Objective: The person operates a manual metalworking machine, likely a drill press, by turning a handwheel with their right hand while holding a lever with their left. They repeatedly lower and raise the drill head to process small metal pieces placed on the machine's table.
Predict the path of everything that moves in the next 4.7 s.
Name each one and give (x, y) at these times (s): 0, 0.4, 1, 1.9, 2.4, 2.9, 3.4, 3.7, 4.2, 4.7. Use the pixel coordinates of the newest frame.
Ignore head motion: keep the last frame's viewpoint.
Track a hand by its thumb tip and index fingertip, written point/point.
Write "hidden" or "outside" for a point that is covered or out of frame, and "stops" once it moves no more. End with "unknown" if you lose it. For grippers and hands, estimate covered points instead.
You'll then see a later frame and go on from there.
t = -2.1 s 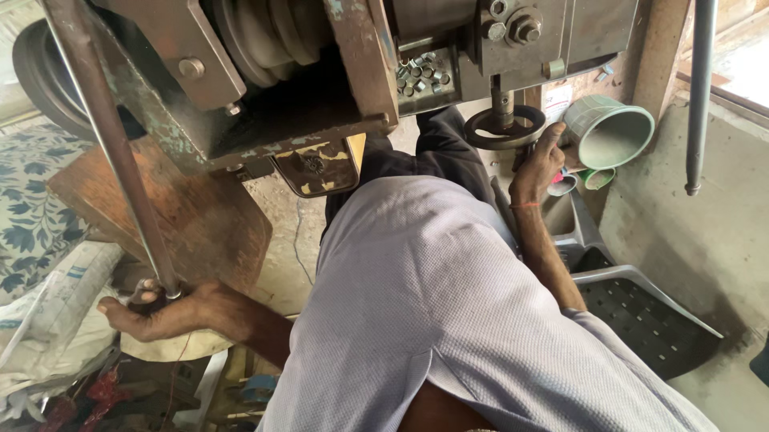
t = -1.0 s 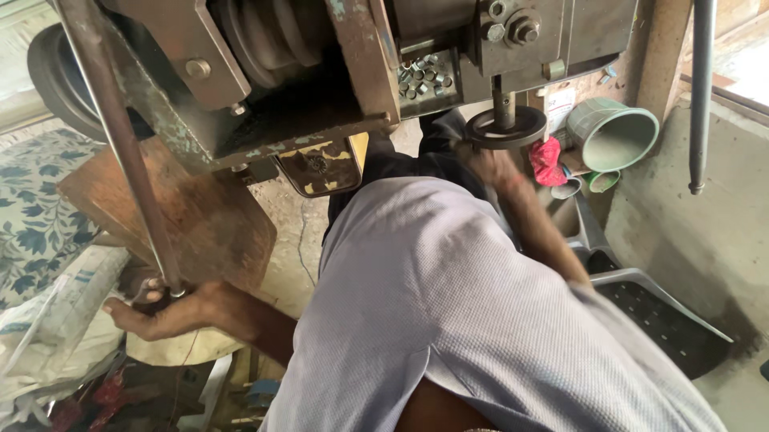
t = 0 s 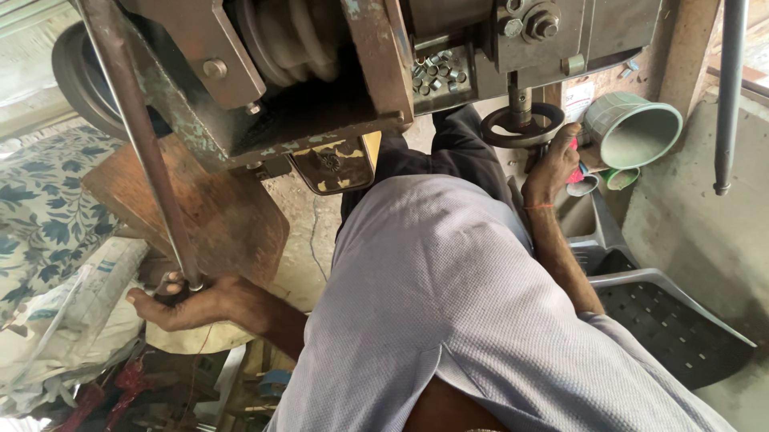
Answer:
long steel lever with black knob: (147, 146) (143, 143) (143, 139) (147, 137) (147, 139) (152, 138) (160, 138) (157, 136) (163, 136) (163, 140)
left hand: (131, 297)/(149, 292) (133, 300)/(149, 296) (143, 298)/(161, 295) (139, 302)/(139, 291) (135, 298)/(133, 288) (146, 302)/(144, 285) (132, 294)/(146, 287) (142, 300)/(132, 281) stops
right hand: (579, 128)/(540, 150) (498, 135)/(495, 152) (502, 137)/(500, 130) (552, 124)/(525, 143) (550, 124)/(525, 145) (523, 150)/(514, 152) (467, 140)/(481, 139) (508, 123)/(503, 123) (566, 123)/(527, 129) (489, 141)/(491, 147)

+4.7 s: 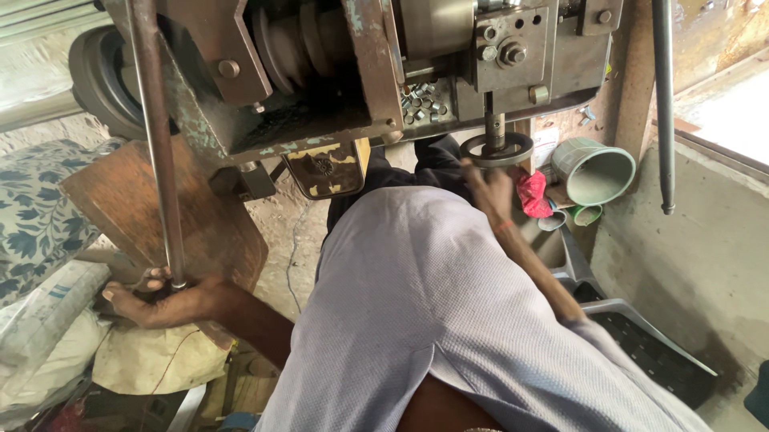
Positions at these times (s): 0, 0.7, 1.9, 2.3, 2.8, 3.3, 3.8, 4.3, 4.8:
left hand: (119, 302)/(112, 283) (187, 264)/(149, 290) (116, 304)/(107, 284) (132, 305)/(108, 289) (186, 259)/(144, 290) (115, 302)/(115, 283) (115, 304)/(113, 289) (115, 305)/(115, 289) (113, 298)/(111, 286)
right hand: (471, 164)/(473, 171) (496, 150)/(491, 146) (548, 147)/(511, 164) (461, 161)/(466, 166) (473, 157)/(469, 147) (522, 171)/(514, 162) (535, 149)/(506, 170) (535, 149)/(510, 171) (507, 175)/(498, 180)

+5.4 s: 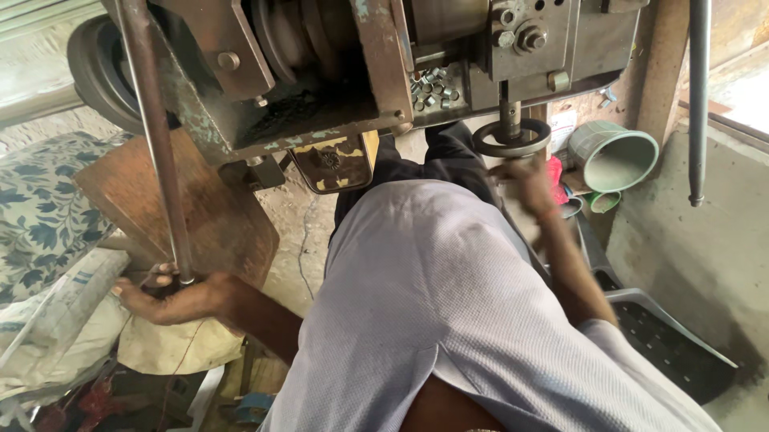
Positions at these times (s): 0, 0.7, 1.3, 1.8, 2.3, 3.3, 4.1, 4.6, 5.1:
long steel lever with black knob: (157, 140) (153, 139) (153, 140) (164, 140) (149, 141) (151, 139) (184, 152) (171, 247) (188, 174)
left hand: (124, 297)/(118, 281) (122, 296)/(120, 281) (122, 292)/(125, 280) (159, 290)/(146, 277) (117, 296)/(123, 284) (126, 293)/(125, 279) (189, 271)/(198, 260) (222, 275)/(199, 267) (251, 246)/(222, 226)
right hand: (510, 164)/(514, 147) (563, 130)/(524, 138) (512, 133)/(512, 133) (509, 143)/(505, 131) (475, 144)/(483, 138) (464, 141)/(466, 138) (462, 165)/(467, 166) (495, 73)/(488, 69) (515, 48)/(507, 63)

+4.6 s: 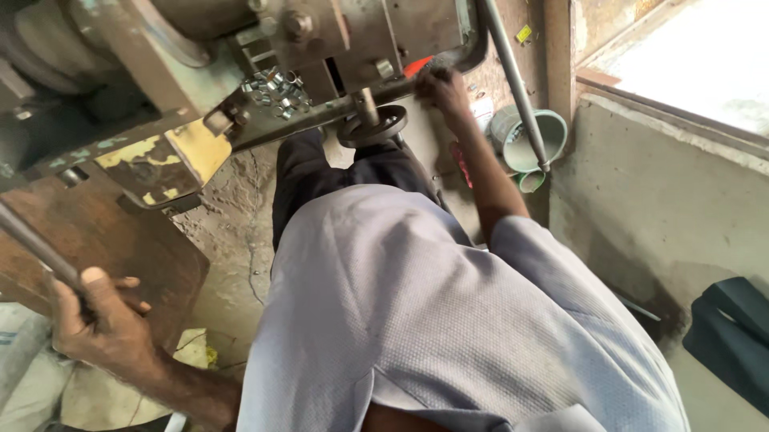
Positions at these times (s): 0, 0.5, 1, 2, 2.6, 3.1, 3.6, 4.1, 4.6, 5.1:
long steel lever with black knob: (30, 238) (48, 157) (102, 112) (114, 171) (119, 173) (118, 171) (110, 172) (107, 161) (103, 161) (113, 159)
short steel pipe wrench handle: hidden hidden (511, 145) outside outside outside outside outside outside outside
left hand: (92, 271)/(70, 263) (126, 240)/(96, 218) (165, 211)/(134, 190) (159, 230)/(133, 213) (160, 222)/(135, 207) (159, 219)/(132, 206) (154, 219)/(131, 204) (153, 219)/(124, 205) (151, 216)/(125, 203) (158, 216)/(130, 205)
right hand: (428, 83)/(422, 78) (450, 61)/(444, 75) (494, 169)/(493, 179) outside outside outside outside outside outside outside

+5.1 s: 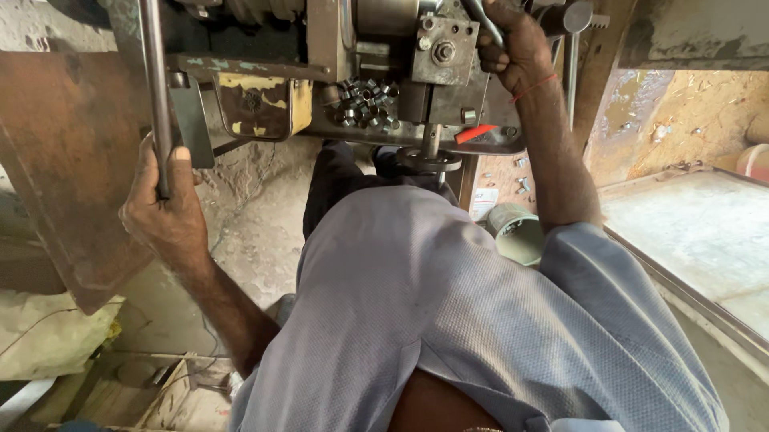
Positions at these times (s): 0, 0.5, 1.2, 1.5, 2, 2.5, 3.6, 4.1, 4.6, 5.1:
long steel lever with black knob: (156, 82) (158, 83) (141, 81) (130, 89) (101, 64) (73, 42) (61, 29) (59, 25) stops
black metal handwheel: (429, 160) (429, 160) (429, 160) (429, 160) (434, 155) (448, 138) (444, 135) (442, 137) (444, 124) (444, 124)
short steel pipe wrench handle: (484, 20) (484, 26) (504, 178) (492, 139) hidden hidden hidden hidden hidden hidden
left hand: (180, 153)/(149, 136) (182, 156)/(154, 134) (116, 182)/(125, 182) (60, 207)/(91, 199) outside/(11, 200) outside outside outside outside outside
right hand: (490, 4)/(483, 17) (486, 10)/(473, 22) (479, 185)/(474, 199) (482, 137)/(481, 142) (415, 181)/(414, 175) (399, 161)/(406, 174) (454, 180)/(448, 184) (413, 182)/(414, 197) (465, 171)/(435, 179) (479, 167)/(447, 179)

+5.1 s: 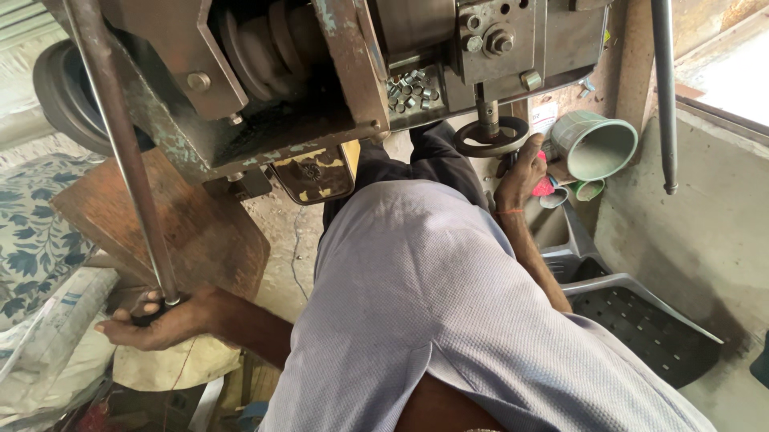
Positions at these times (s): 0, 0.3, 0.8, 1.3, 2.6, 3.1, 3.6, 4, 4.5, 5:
left hand: (106, 329)/(124, 314) (104, 330)/(117, 314) (101, 336)/(116, 314) (139, 322)/(120, 316) (100, 333)/(111, 309) (98, 331)/(120, 310) (104, 332)/(118, 309) (100, 332)/(107, 309) (100, 332)/(116, 310) (102, 333)/(109, 311)
right hand: (543, 138)/(508, 153) (537, 135)/(505, 153) (507, 157)/(496, 155) (480, 144)/(485, 137) (542, 133)/(508, 156) (504, 159)/(497, 162) (460, 146)/(470, 133) (474, 147)/(474, 152) (545, 134)/(510, 155) (454, 150)/(459, 147)

